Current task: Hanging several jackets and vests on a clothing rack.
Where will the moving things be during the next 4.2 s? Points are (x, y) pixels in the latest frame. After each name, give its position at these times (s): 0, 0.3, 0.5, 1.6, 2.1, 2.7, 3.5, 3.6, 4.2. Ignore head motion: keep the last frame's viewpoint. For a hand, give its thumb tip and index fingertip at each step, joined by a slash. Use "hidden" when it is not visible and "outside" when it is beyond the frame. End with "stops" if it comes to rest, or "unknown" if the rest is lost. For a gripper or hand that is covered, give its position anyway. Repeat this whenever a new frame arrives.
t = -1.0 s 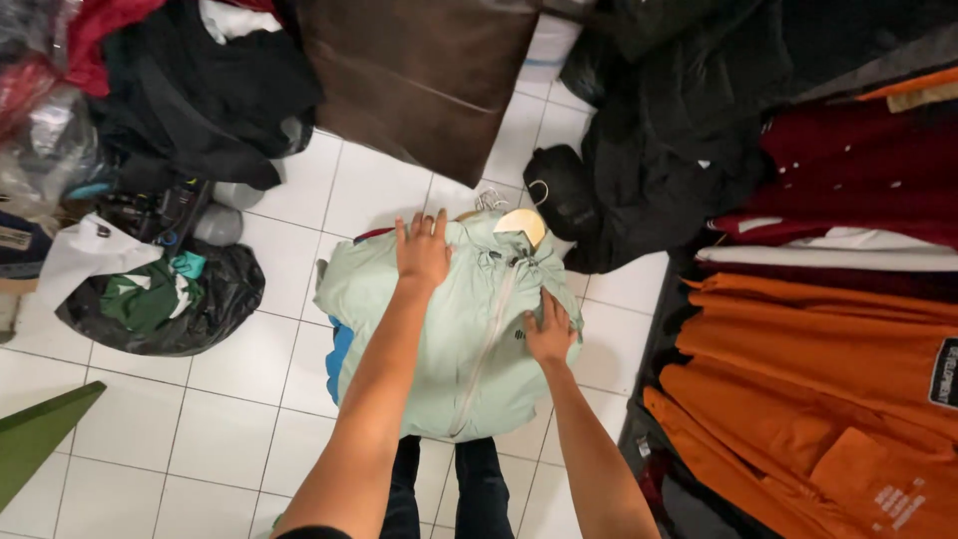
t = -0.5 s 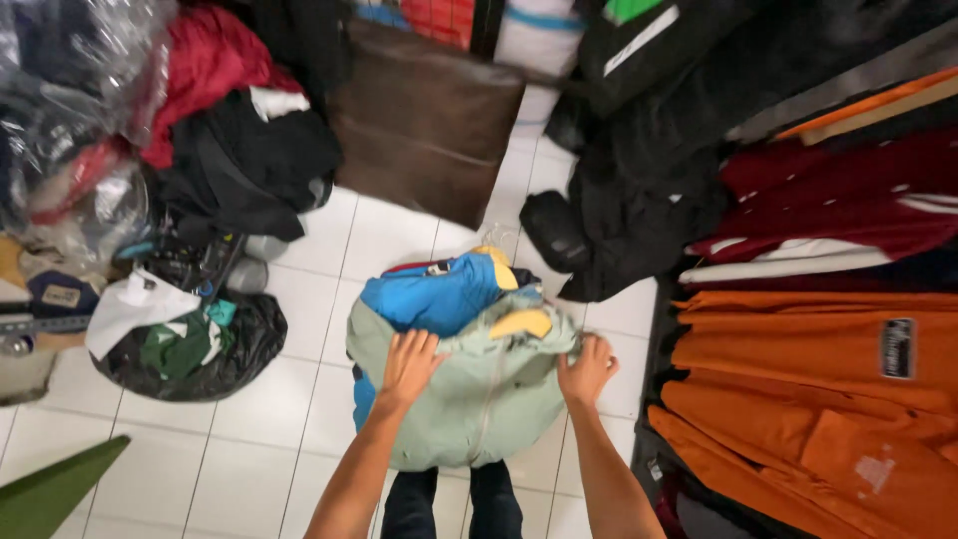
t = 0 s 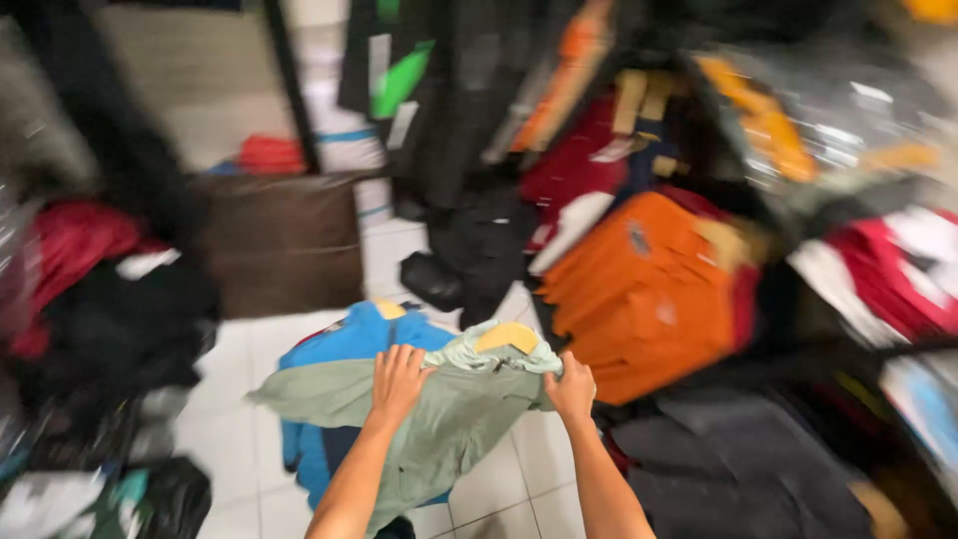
light green hooded jacket on hanger: (446, 419) (555, 427) (709, 487) hidden hidden hidden hidden hidden hidden
left hand: (435, 370)/(422, 355) (568, 397)/(562, 375) (720, 455)/(724, 429) unknown
right hand: (548, 369)/(559, 361) (692, 452)/(712, 457) outside unknown

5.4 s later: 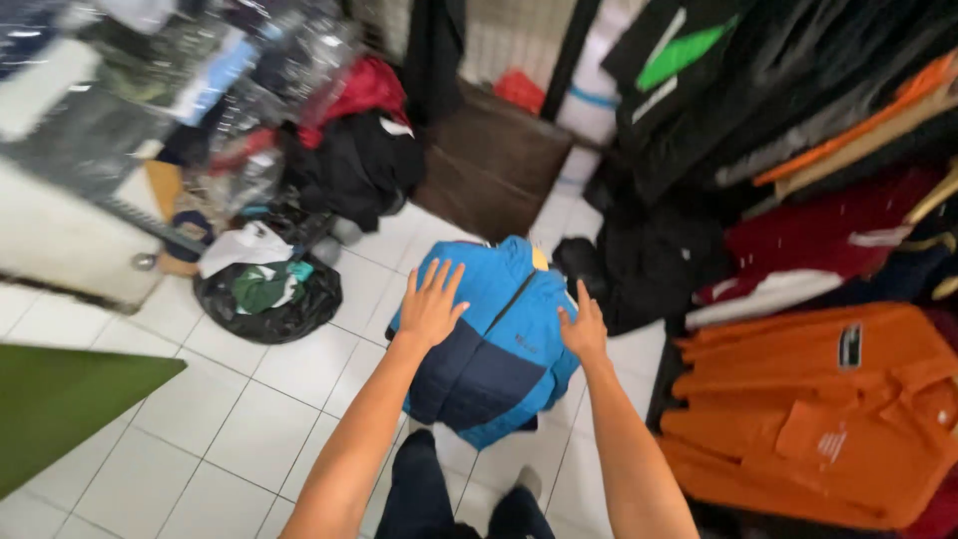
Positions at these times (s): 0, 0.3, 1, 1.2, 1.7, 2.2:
blue and navy puffer jacket on hanger: (486, 337) (486, 337) (506, 285) (508, 291) (517, 331) (610, 499)
left hand: (467, 304)/(461, 265) (469, 292)/(466, 265) (485, 272)/(483, 250) (484, 276)/(483, 261) (467, 339)/(470, 321) (567, 435)/(579, 419)
right hand: (560, 309)/(584, 279) (539, 309)/(560, 293) (543, 312)/(561, 298) (547, 320)/(560, 309) (544, 403)/(568, 390) outside

